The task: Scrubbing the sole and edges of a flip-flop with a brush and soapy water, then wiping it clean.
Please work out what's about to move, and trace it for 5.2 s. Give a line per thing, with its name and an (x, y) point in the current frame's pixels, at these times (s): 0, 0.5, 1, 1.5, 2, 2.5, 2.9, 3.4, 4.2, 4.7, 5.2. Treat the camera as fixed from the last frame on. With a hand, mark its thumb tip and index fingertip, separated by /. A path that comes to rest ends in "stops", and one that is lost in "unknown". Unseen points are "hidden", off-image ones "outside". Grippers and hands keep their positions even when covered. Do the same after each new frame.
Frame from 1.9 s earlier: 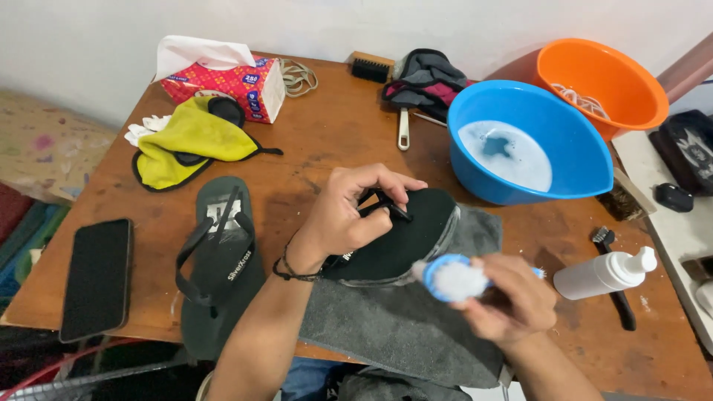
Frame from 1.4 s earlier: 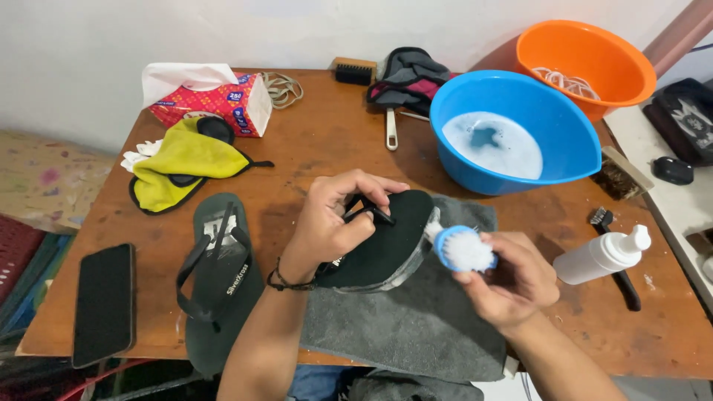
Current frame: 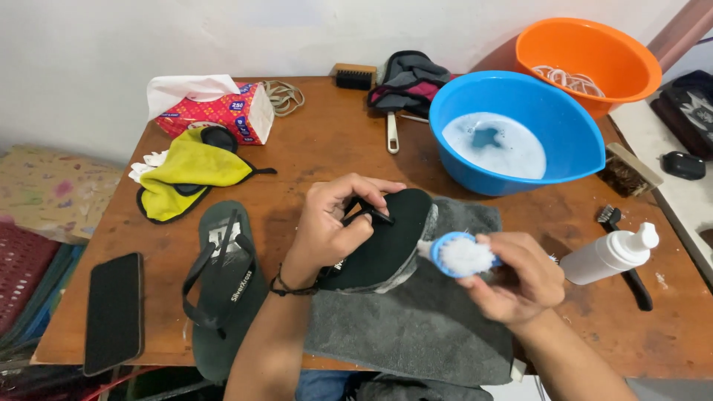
blue scrub brush with white bristles: (485, 257) (498, 236) (475, 275) (449, 283) (488, 265) (495, 249) (448, 290) (481, 262) (482, 262) (435, 290) (428, 295)
left hand: (373, 217)/(382, 210) (373, 216)/(383, 211) (367, 214)/(379, 205) (360, 209)/(371, 202) (366, 214)/(374, 209) (369, 217)/(380, 211) (367, 213)/(380, 208) (373, 214)/(383, 209) (376, 218)/(386, 210) (371, 213)/(380, 205) (367, 212)/(375, 206)
right hand: (460, 273)/(480, 241) (474, 247)/(500, 220) (454, 290)/(475, 254) (433, 314)/(445, 275) (467, 278)/(493, 246) (476, 264)/(503, 230) (426, 331)/(433, 288) (461, 286)/(482, 253) (456, 275)/(481, 244) (408, 326)/(412, 289) (401, 320)/(415, 285)

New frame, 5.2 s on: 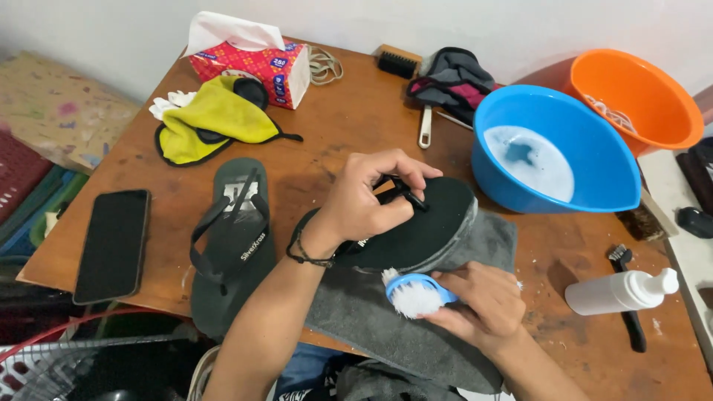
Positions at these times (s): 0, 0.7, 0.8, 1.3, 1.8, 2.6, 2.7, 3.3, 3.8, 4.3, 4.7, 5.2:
blue scrub brush with white bristles: (448, 292) (452, 294) (445, 295) (462, 299) (457, 297) (510, 264) (510, 264) (515, 243) (515, 241) (459, 290) (512, 251) (513, 240)
left hand: (406, 198)/(416, 193) (397, 189)/(410, 181) (400, 188)/(410, 182) (397, 186)/(405, 181) (400, 189)/(407, 183) (401, 196)/(409, 190) (401, 196)/(411, 191) (406, 204)/(415, 197) (401, 204)/(413, 197) (394, 189)/(403, 184) (404, 201)/(414, 193) (401, 207)/(413, 198)
right hand: (417, 311)/(435, 280) (428, 308)/(431, 280) (415, 308)/(420, 283) (446, 310)/(449, 284) (434, 310)/(440, 279) (501, 274)/(513, 244) (503, 274)/(513, 245) (515, 237)/(502, 227) (511, 239)/(503, 232) (447, 306)/(453, 272) (504, 250)/(500, 236) (508, 239)/(501, 230)

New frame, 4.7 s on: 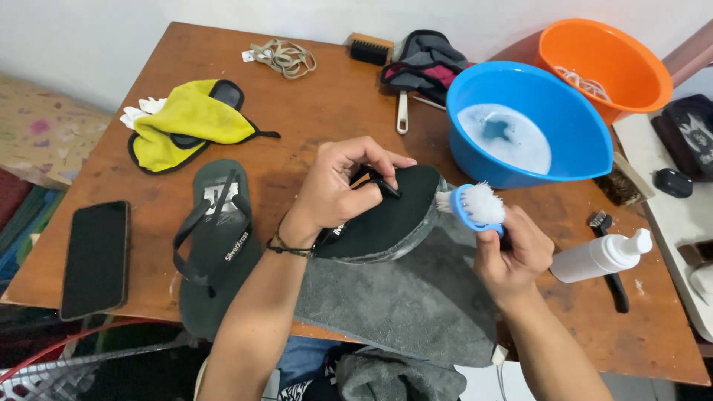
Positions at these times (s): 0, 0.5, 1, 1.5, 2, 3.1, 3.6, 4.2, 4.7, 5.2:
blue scrub brush with white bristles: (492, 226) (493, 216) (483, 234) (449, 270) (423, 276) (487, 219) (493, 220) (420, 277) (477, 241) (471, 253)
left hand: (382, 187)/(391, 178) (380, 193)/(390, 183) (377, 186)/(386, 177) (371, 179)/(377, 173) (372, 179)/(381, 173) (381, 189)/(388, 180) (380, 194)/(387, 184) (368, 175)/(375, 171) (373, 183)/(381, 180) (374, 186)/(381, 176)
right hand: (484, 226)/(481, 213) (487, 215)/(481, 207) (471, 232)/(471, 223) (436, 283)/(443, 256) (400, 294)/(404, 265) (483, 219)/(475, 206) (483, 216)/(485, 203) (396, 292)/(404, 260) (470, 246)/(470, 225) (456, 255)/(468, 237)

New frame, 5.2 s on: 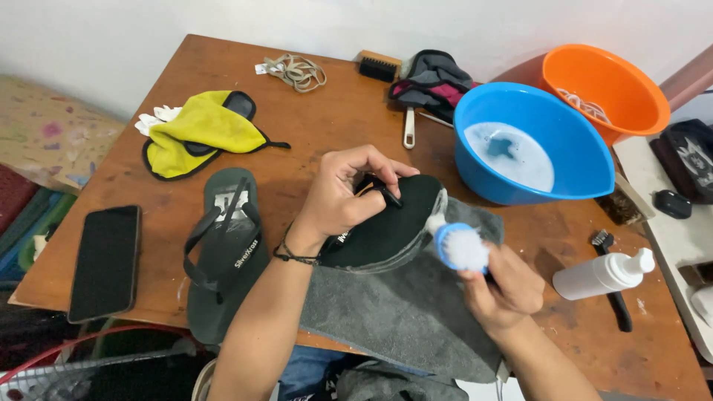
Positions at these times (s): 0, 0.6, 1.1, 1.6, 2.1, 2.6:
blue scrub brush with white bristles: (479, 265) (476, 267) (496, 230) (470, 274) (467, 274) (460, 277)
right hand: (464, 266)/(476, 249) (461, 275)/(473, 251) (497, 231)/(483, 243) (457, 283)/(472, 261) (452, 281)/(460, 255) (447, 289)/(452, 259)

